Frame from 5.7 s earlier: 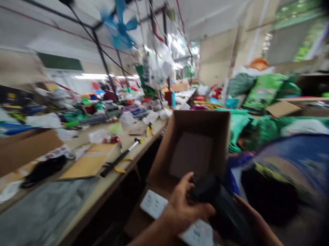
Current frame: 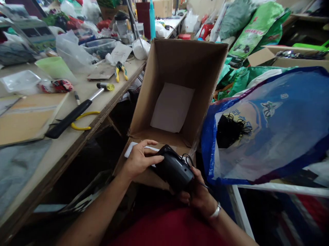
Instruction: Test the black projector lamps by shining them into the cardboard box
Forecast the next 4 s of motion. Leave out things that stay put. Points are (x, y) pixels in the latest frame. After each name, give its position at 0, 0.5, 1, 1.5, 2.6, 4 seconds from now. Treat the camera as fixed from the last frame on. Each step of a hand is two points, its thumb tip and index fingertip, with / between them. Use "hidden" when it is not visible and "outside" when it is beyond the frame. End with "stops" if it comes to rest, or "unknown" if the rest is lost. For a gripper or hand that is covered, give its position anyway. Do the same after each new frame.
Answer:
black projector lamp: (174, 168) (170, 175) (168, 186) (170, 170) (186, 175) (189, 187)
left hand: (164, 158)/(158, 145) (151, 159)/(171, 154) (156, 164)/(163, 169) (146, 148)/(163, 145) (178, 195)/(191, 163) (187, 236)/(199, 176)
right hand: (190, 165)/(172, 183) (174, 195)/(170, 163) (171, 208)/(172, 168) (179, 183)/(183, 161) (188, 203)/(180, 167) (197, 217)/(181, 175)

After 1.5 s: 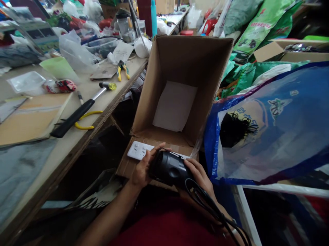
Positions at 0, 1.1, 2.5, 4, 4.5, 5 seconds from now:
black projector lamp: (172, 169) (188, 175) (191, 187) hidden hidden hidden
left hand: (148, 148)/(165, 144) (180, 195)/(194, 163) (190, 237)/(203, 176) unknown
right hand: (182, 183)/(185, 161) (191, 203)/(182, 166) (200, 218)/(183, 175) (235, 133)/(233, 135) (220, 138)/(219, 139) (282, 139)/(271, 134)

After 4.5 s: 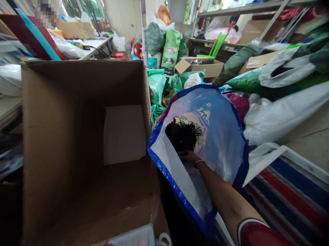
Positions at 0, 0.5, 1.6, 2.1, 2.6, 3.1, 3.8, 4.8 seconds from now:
black projector lamp: hidden (197, 156) outside outside hidden hidden hidden outside
right hand: (179, 154)/(179, 154) (223, 170)/(211, 156) outside/(185, 239) outside unknown

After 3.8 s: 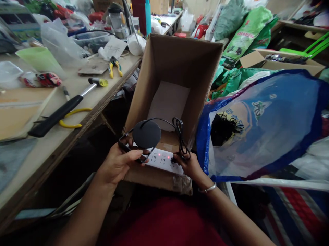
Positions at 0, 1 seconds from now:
black projector lamp: (147, 135) (155, 137)
left hand: (144, 152)/(140, 145) (151, 153)/(151, 140)
right hand: (174, 156)/(173, 156) (172, 160)/(171, 164)

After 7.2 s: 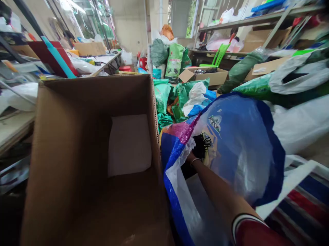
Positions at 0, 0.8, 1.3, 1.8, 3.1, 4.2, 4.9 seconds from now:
black projector lamp: hidden (254, 193) hidden hidden hidden outside outside

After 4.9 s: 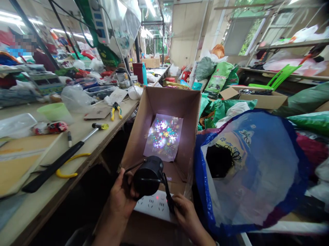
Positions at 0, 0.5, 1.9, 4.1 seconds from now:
black projector lamp: (148, 176) (158, 180) (178, 200) hidden
hammer with black handle and yellow head: (69, 153) (69, 153) (69, 153) (107, 138)
left hand: (126, 168)/(131, 177) (161, 205)/(157, 204) (183, 228)/(167, 179) (162, 204)/(164, 186)
right hand: (172, 204)/(168, 208) (185, 196)/(179, 192) (191, 198)/(181, 196) (92, 134)/(94, 126)

